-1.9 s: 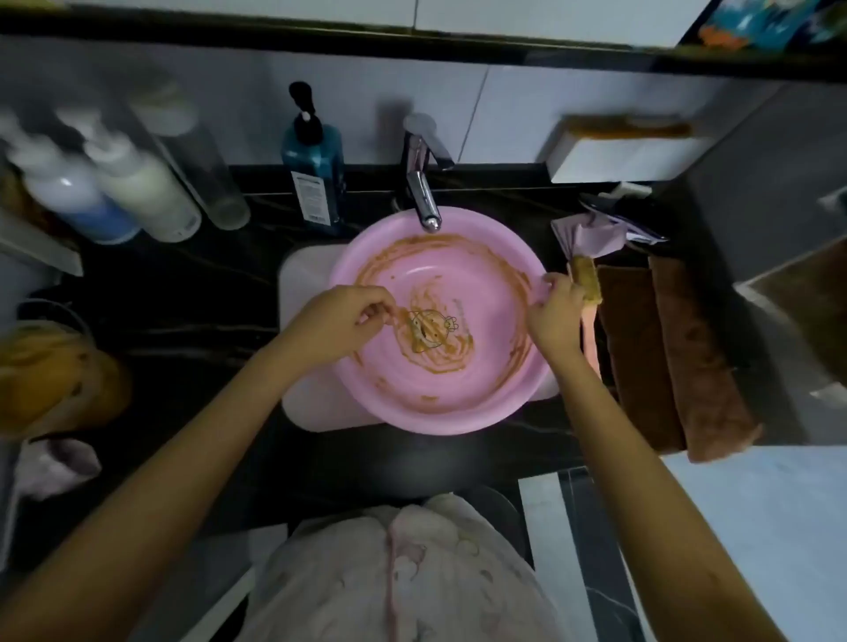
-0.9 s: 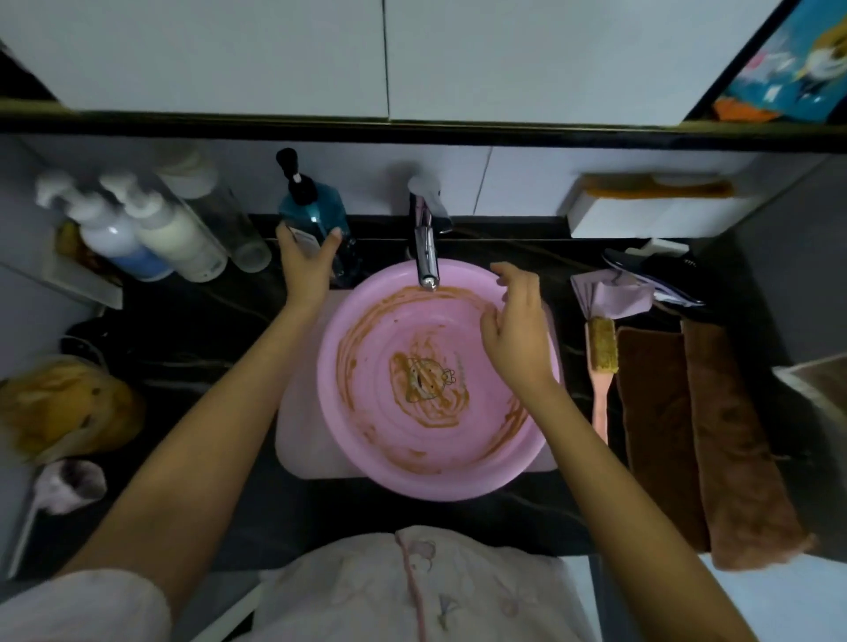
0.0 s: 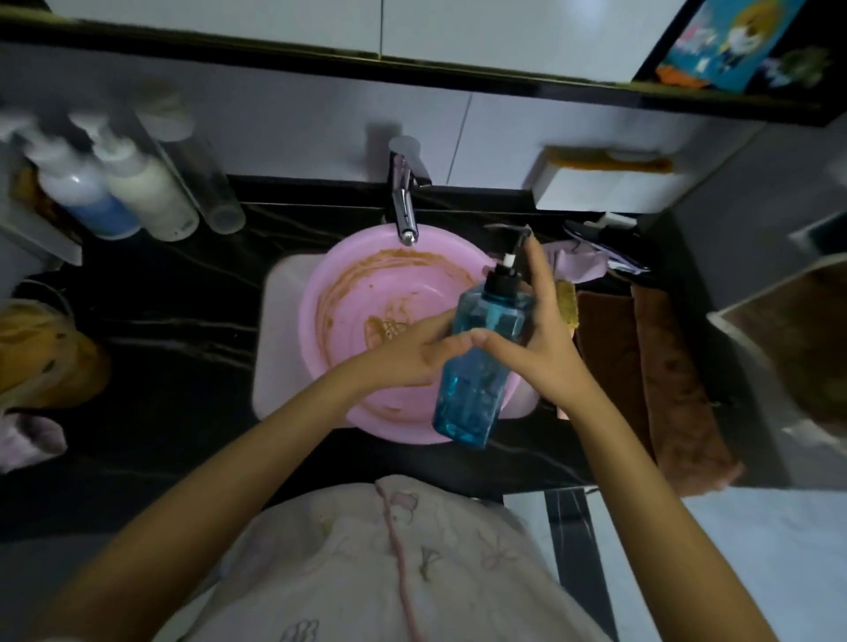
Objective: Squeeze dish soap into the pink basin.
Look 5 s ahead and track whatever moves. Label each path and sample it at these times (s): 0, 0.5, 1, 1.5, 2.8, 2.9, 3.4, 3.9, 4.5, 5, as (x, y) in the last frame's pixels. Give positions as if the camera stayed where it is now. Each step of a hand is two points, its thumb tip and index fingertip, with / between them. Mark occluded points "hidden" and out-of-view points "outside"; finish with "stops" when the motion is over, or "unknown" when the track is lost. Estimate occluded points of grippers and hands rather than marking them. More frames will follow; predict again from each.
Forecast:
blue soap pump bottle: (482, 357) (507, 437) (528, 454) (516, 443) (522, 440) (523, 435) (534, 392) (535, 390) (527, 487) (531, 478)
left hand: (483, 332)/(499, 325) (325, 327)/(286, 309) (318, 303)/(316, 297) (321, 301)/(312, 292) (319, 303)/(311, 289) (315, 303)/(309, 290) (316, 303)/(308, 295) (314, 305)/(304, 296) (312, 310)/(303, 299) (312, 323)/(299, 303)
right hand: (470, 329)/(516, 240) (482, 401)/(489, 314) (508, 395)/(534, 334) (491, 374)/(511, 334) (503, 356)/(505, 319) (503, 353)/(504, 323) (488, 321)/(484, 296) (485, 327)/(486, 306) (463, 416)/(456, 393) (480, 401)/(471, 366)

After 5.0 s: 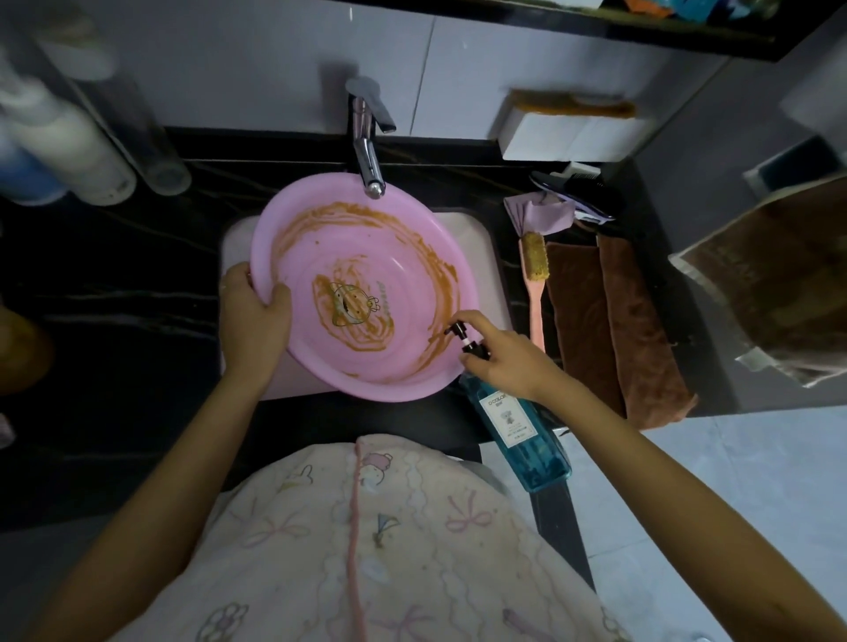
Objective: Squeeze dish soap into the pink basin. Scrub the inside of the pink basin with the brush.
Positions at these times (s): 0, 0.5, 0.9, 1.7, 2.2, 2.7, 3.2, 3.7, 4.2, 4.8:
pink plastic basin: (365, 287) (366, 288) (367, 290) (424, 202) (406, 228) (402, 228) (411, 231) (448, 207) (438, 285) (379, 282)
blue soap pump bottle: (513, 424) (507, 424) (510, 385) (576, 323) (527, 307) (528, 346) (616, 274) (626, 280) (644, 271) (644, 271)
peach-handled scrub brush: (535, 285) (535, 285) (535, 285) (535, 285) (535, 285) (535, 285) (535, 285) (535, 285) (535, 285) (562, 297)
left hand: (281, 285)/(264, 266) (271, 297)/(258, 256) (325, 388)/(346, 350) (340, 117)/(325, 154) (299, 174)/(308, 197) (294, 186)/(308, 207) (319, 185)/(332, 208) (430, 214)/(402, 201) (417, 326)/(396, 300) (346, 348)/(359, 353)
right hand: (461, 354)/(450, 321) (464, 357)/(455, 326) (493, 312)/(498, 269) (606, 217)/(619, 162) (551, 168)/(536, 156) (530, 225)/(510, 220) (693, 205)/(741, 186) (660, 230)/(724, 238) (543, 307)/(573, 285) (545, 326)/(553, 319)

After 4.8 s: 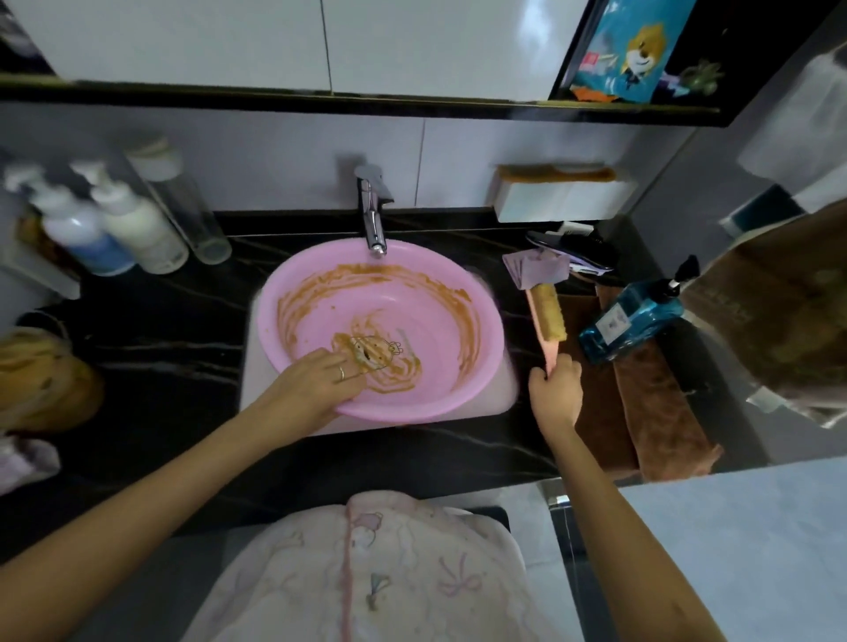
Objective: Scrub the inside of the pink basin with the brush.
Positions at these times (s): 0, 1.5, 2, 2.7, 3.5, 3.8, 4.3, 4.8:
peach-handled scrub brush: (549, 339) (356, 172) (364, 187) (408, 218) (450, 349) (348, 351) (449, 315) (451, 339)
left hand: (341, 385)/(353, 389) (298, 322)/(270, 307) (402, 277)/(394, 275) (361, 306)/(369, 301) (288, 312)/(273, 292) (287, 312)/(274, 301) (287, 308)/(272, 290) (288, 304)/(282, 263)
right hand: (542, 370)/(551, 364) (381, 182)/(374, 172) (387, 196)/(376, 165) (409, 238)/(411, 207) (445, 350)/(444, 336) (353, 362)/(347, 345) (453, 329)/(454, 320) (449, 347)/(461, 347)

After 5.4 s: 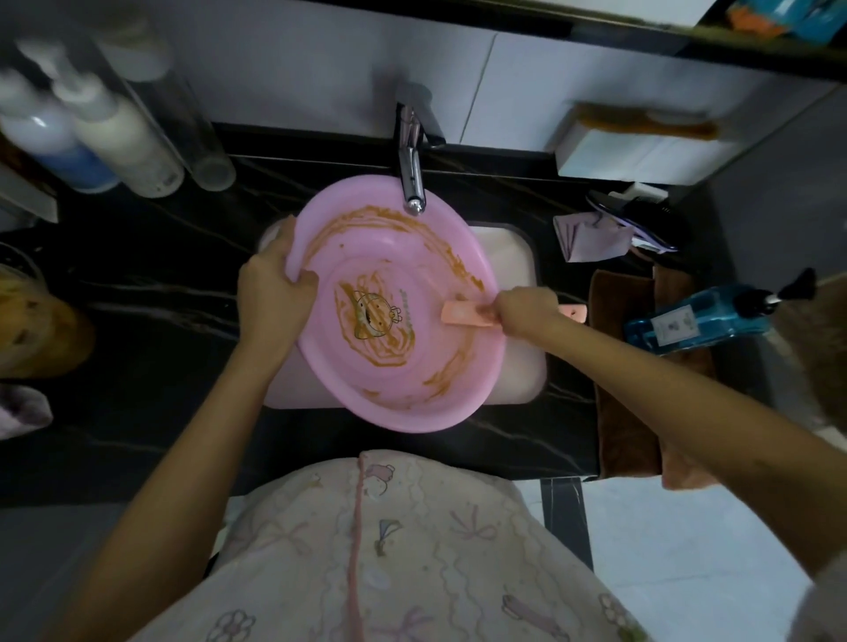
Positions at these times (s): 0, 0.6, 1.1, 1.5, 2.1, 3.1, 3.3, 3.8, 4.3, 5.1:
peach-handled scrub brush: (495, 314) (495, 334) (499, 319) (505, 302) (500, 306) (490, 265) (494, 286) (493, 300) (474, 251) (459, 305)
left hand: (306, 270)/(296, 215) (306, 270)/(295, 218) (307, 273)/(303, 219) (312, 263)/(310, 209) (312, 264)/(307, 207) (310, 256)/(305, 192) (311, 254)/(307, 192) (312, 256)/(312, 193) (308, 256)/(303, 193) (304, 251)/(293, 184)
right hand: (487, 313)/(501, 311) (488, 332)/(501, 326) (492, 318)/(500, 314) (492, 302)/(515, 307) (492, 311)/(505, 309) (504, 272)/(503, 264) (507, 281)/(505, 278) (499, 295)/(501, 286) (483, 253)/(485, 243) (459, 307)/(462, 317)

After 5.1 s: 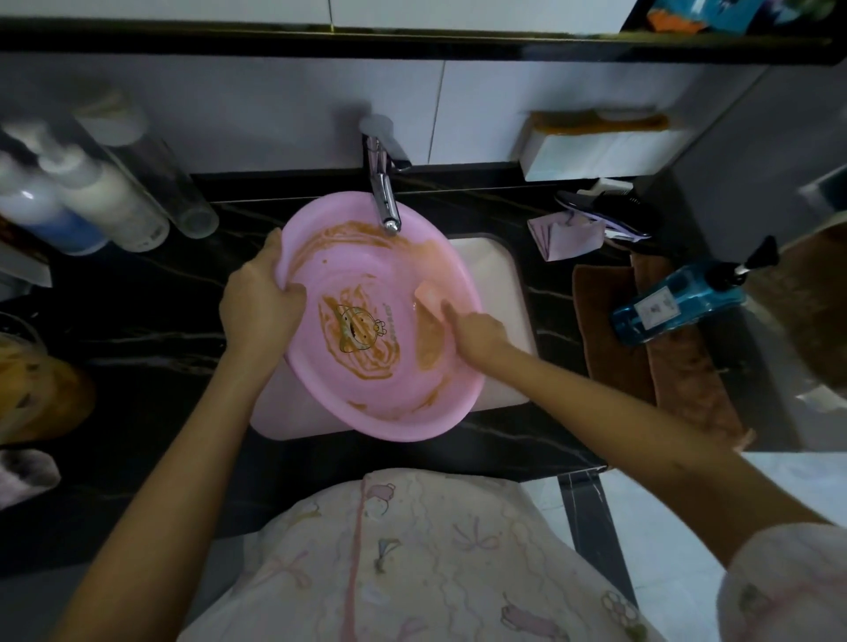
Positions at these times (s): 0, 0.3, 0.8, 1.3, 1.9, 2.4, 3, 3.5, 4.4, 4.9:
peach-handled scrub brush: (447, 315) (453, 337) (482, 291) (469, 371) (459, 384) (477, 339) (461, 380) (483, 375) (464, 304) (479, 356)
left hand: (289, 282)/(271, 221) (287, 283)/(269, 222) (283, 290)/(270, 234) (283, 291)/(267, 233) (285, 297)/(265, 244) (285, 298)/(261, 243) (289, 298)/(273, 246) (286, 299)/(267, 246) (291, 299)/(274, 240) (288, 298)/(284, 246)
right hand: (446, 317)/(452, 327) (457, 354)/(458, 339) (486, 299)/(472, 283) (477, 374)/(467, 375) (455, 382)/(463, 385) (468, 336)/(477, 331) (463, 375)/(455, 373) (479, 373)/(473, 372) (459, 302)/(474, 302) (491, 358)/(484, 362)

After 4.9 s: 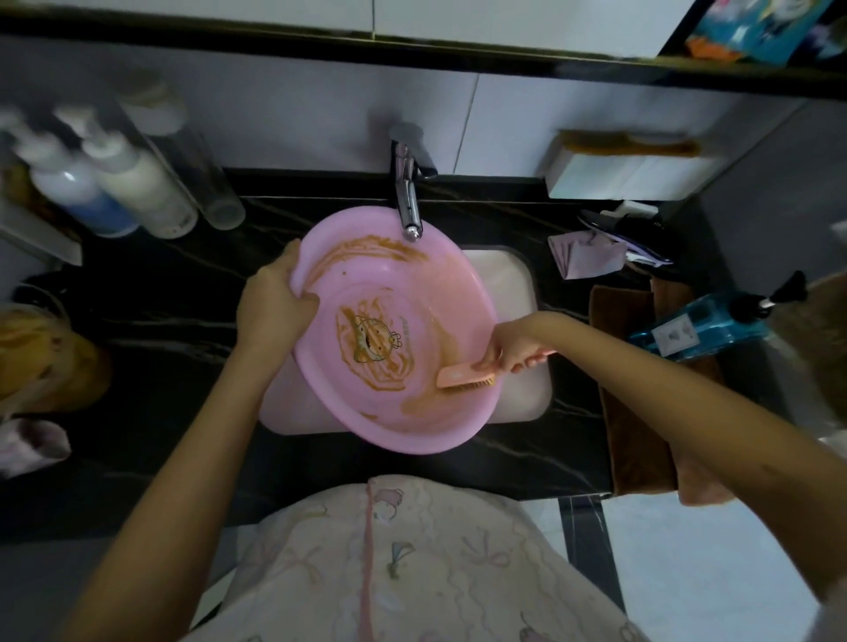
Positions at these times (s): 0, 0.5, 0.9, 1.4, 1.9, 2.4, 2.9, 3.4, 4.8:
peach-handled scrub brush: (490, 369) (446, 247) (460, 261) (435, 231) (469, 282) (442, 246) (470, 286) (471, 285) (480, 336)
left hand: (306, 295)/(307, 244) (299, 284)/(302, 227) (308, 280)/(306, 221) (308, 279)/(309, 222) (303, 280)/(309, 226) (307, 280)/(311, 226) (307, 281)/(309, 226) (312, 279)/(313, 224) (309, 280)/(311, 232)
right hand: (501, 372)/(493, 375) (458, 241)/(448, 240) (468, 258)/(462, 254) (450, 233)/(423, 224) (462, 286)/(465, 278) (456, 251)/(434, 244) (469, 289)/(470, 278) (472, 290)/(470, 280) (479, 343)/(480, 331)

